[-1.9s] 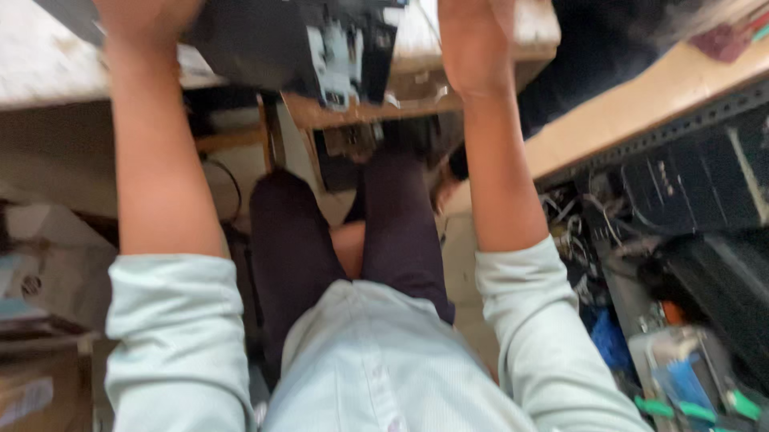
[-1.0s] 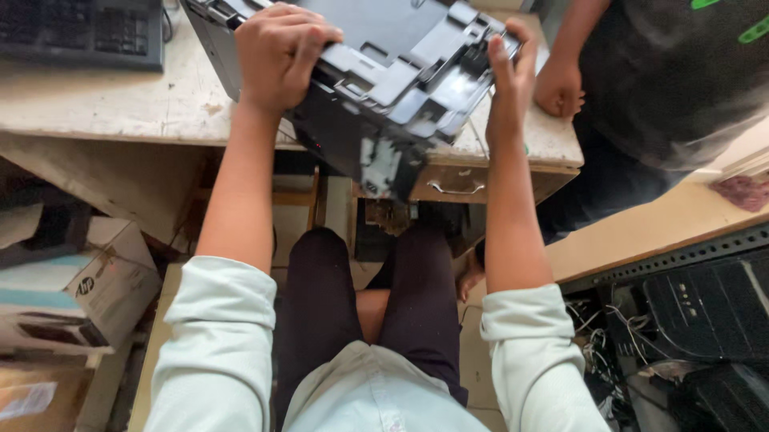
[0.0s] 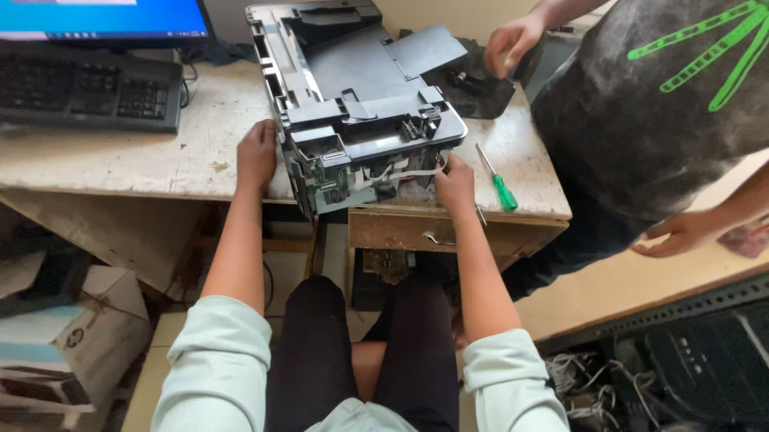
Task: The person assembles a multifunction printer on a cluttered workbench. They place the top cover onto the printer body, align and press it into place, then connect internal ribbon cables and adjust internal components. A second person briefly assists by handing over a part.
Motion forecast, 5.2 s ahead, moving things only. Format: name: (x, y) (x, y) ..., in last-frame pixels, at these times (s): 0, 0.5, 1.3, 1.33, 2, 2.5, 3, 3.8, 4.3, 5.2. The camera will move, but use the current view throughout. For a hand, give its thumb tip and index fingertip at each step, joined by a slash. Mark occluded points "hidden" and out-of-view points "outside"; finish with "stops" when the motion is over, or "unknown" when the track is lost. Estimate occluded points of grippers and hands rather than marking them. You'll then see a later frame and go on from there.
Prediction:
black printer body: (354, 108) (364, 100) (366, 104) (363, 103) (352, 109) (351, 109) (360, 118) (359, 109) (381, 105) (320, 107)
left hand: (267, 128)/(271, 127) (279, 135)/(280, 131) (279, 137)/(280, 133) (281, 137)/(281, 133) (285, 137)/(284, 132) (284, 139)/(284, 132) (281, 143)/(280, 134) (299, 203)/(282, 172) (304, 199)/(289, 179) (281, 186)/(269, 163)
right hand: (441, 167)/(441, 167) (446, 155)/(446, 172) (444, 162)/(441, 174) (446, 162)/(443, 173) (444, 163)/(442, 179) (444, 161)/(443, 179) (445, 168)/(446, 176) (443, 152)/(440, 172) (460, 158)/(455, 162) (452, 161)/(448, 168)

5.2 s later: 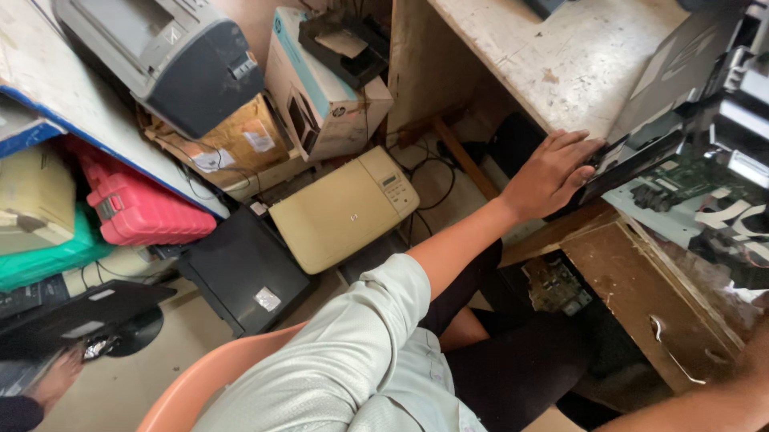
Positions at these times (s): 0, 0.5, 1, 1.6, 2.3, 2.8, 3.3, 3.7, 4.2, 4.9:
black printer body: (703, 132) (676, 134) (705, 174) (737, 220) (704, 176) (737, 148) (727, 136) (764, 155) (740, 171) (745, 155)
left hand: (593, 170)/(601, 140) (594, 177)/(602, 143) (596, 188)/(602, 149) (576, 178)/(593, 156) (582, 194)/(592, 168) (541, 208)/(544, 158) (540, 208)/(541, 168) (571, 202)/(584, 154) (573, 202)/(591, 147) (361, 62)/(361, 86)
right hand: (760, 314)/(740, 313) (750, 311)/(741, 309) (760, 308)/(762, 303) (764, 309)/outside outside/(747, 292) (695, 310)/(740, 287) (682, 293)/(724, 284) (672, 299)/(701, 316) (689, 313)/(700, 319) (705, 325)/(713, 332)

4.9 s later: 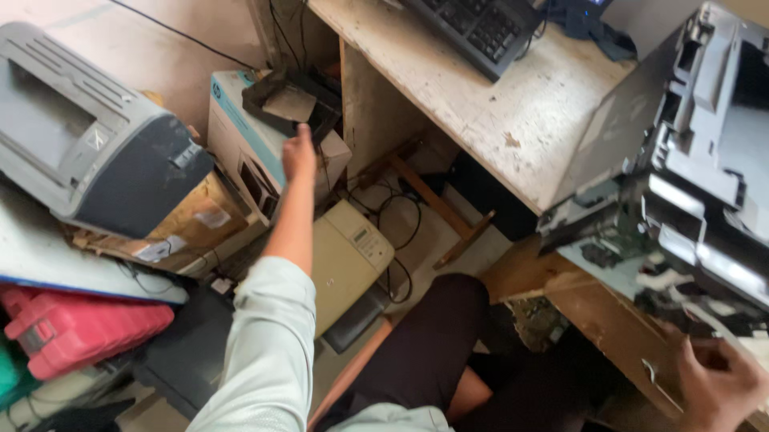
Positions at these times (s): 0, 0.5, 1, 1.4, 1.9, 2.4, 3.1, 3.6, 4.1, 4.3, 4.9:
flat metal plate: (290, 102) (290, 104) (288, 105) (284, 101) (354, 91) (411, 90) stops
black plastic paper tray: (292, 106) (292, 106) (292, 106) (292, 106) (292, 106) (292, 106) (289, 103) (284, 127) stops
left hand: (304, 123)/(308, 145) (288, 116)/(283, 120) (288, 108)/(294, 127) (280, 117)/(289, 126) (339, 132)/(347, 142) (375, 109)/(389, 124) (285, 139)/(284, 126) (296, 172)/(290, 145) (361, 347)/(351, 362) (361, 347)/(354, 359) (379, 337)/(364, 343)
right hand: (684, 337)/(692, 343) (667, 333)/(678, 342) (661, 347)/(675, 350) (656, 342)/(669, 349) (642, 329)/(659, 334) (654, 332)/(667, 336) (653, 335)/(660, 340) (651, 329)/(668, 336) (647, 327)/(666, 339) (651, 326)/(668, 340) (680, 323)/(691, 323)

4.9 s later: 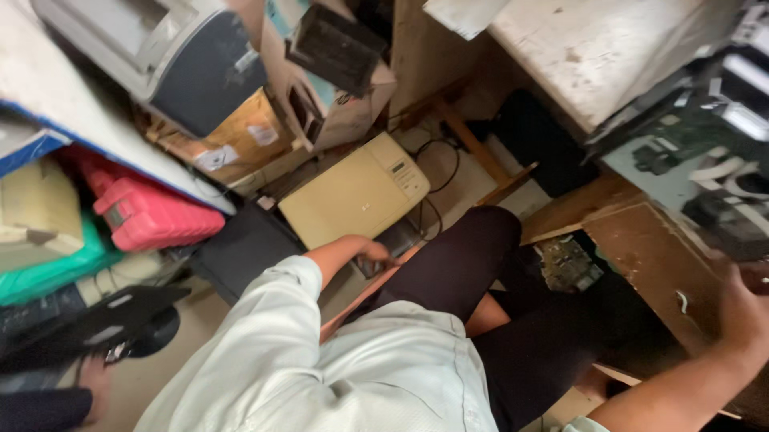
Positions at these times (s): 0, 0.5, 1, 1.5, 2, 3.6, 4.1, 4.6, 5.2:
black scanner top cover: (379, 258) (379, 258) (406, 253) (402, 247) (401, 251) hidden hidden hidden (508, 92)
left hand: (404, 268)/(389, 275) (392, 277)/(381, 286) (386, 279)/(375, 274) (377, 283)/(371, 281) (375, 285)/(369, 286) (557, 152)/(565, 142) (562, 152)/(575, 140) (545, 139)/(567, 121) (437, 147)/(466, 106)
right hand: (725, 282)/(737, 284) (702, 280)/(720, 293) (702, 285)/(723, 305) (704, 283)/(726, 302) (704, 285)/(720, 306) unknown

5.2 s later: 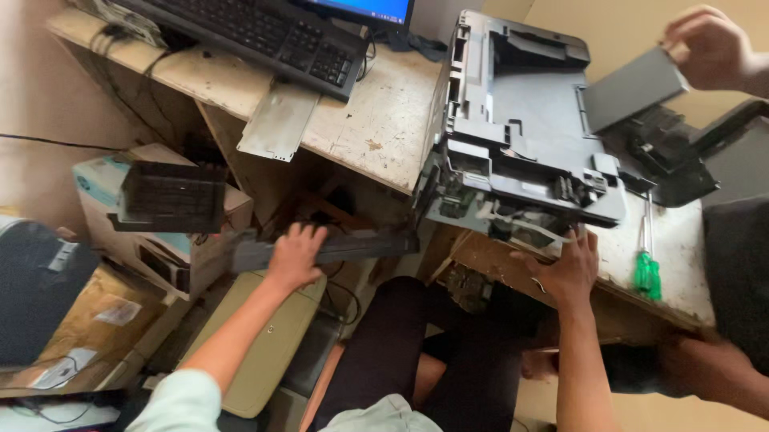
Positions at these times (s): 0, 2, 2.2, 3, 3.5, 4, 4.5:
black printer body: (523, 132) (523, 132) (523, 132) (534, 181) (524, 179) (506, 161) (512, 169)
black scanner top cover: (324, 248) outside outside outside outside outside outside
left hand: (316, 271)/(321, 230) outside (534, 197)/(524, 144) (612, 260)/(575, 220) (459, 182)/(473, 177) (517, 185)/(513, 163) (503, 196)/(513, 175)
right hand: (517, 257)/(559, 232) outside outside outside outside outside outside

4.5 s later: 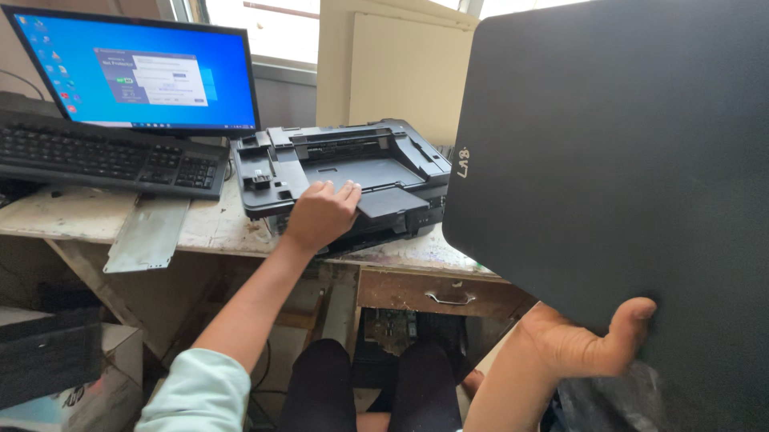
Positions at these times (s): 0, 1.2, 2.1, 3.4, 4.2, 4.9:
black scanner top cover: (613, 186) (434, 100) (374, 88) (345, 122) (382, 132) (381, 88)
left hand: (351, 206)/(353, 188) (330, 154)/(311, 127) (234, 82)/(221, 52) (215, 124)/(231, 135) (237, 131)/(260, 122) (249, 90)/(255, 81)
right hand: (640, 304)/(635, 259) (497, 108)/(515, 73) (443, 141)/(464, 131) (418, 161)/(428, 149) (451, 179)/(463, 166) (440, 138)/(450, 123)

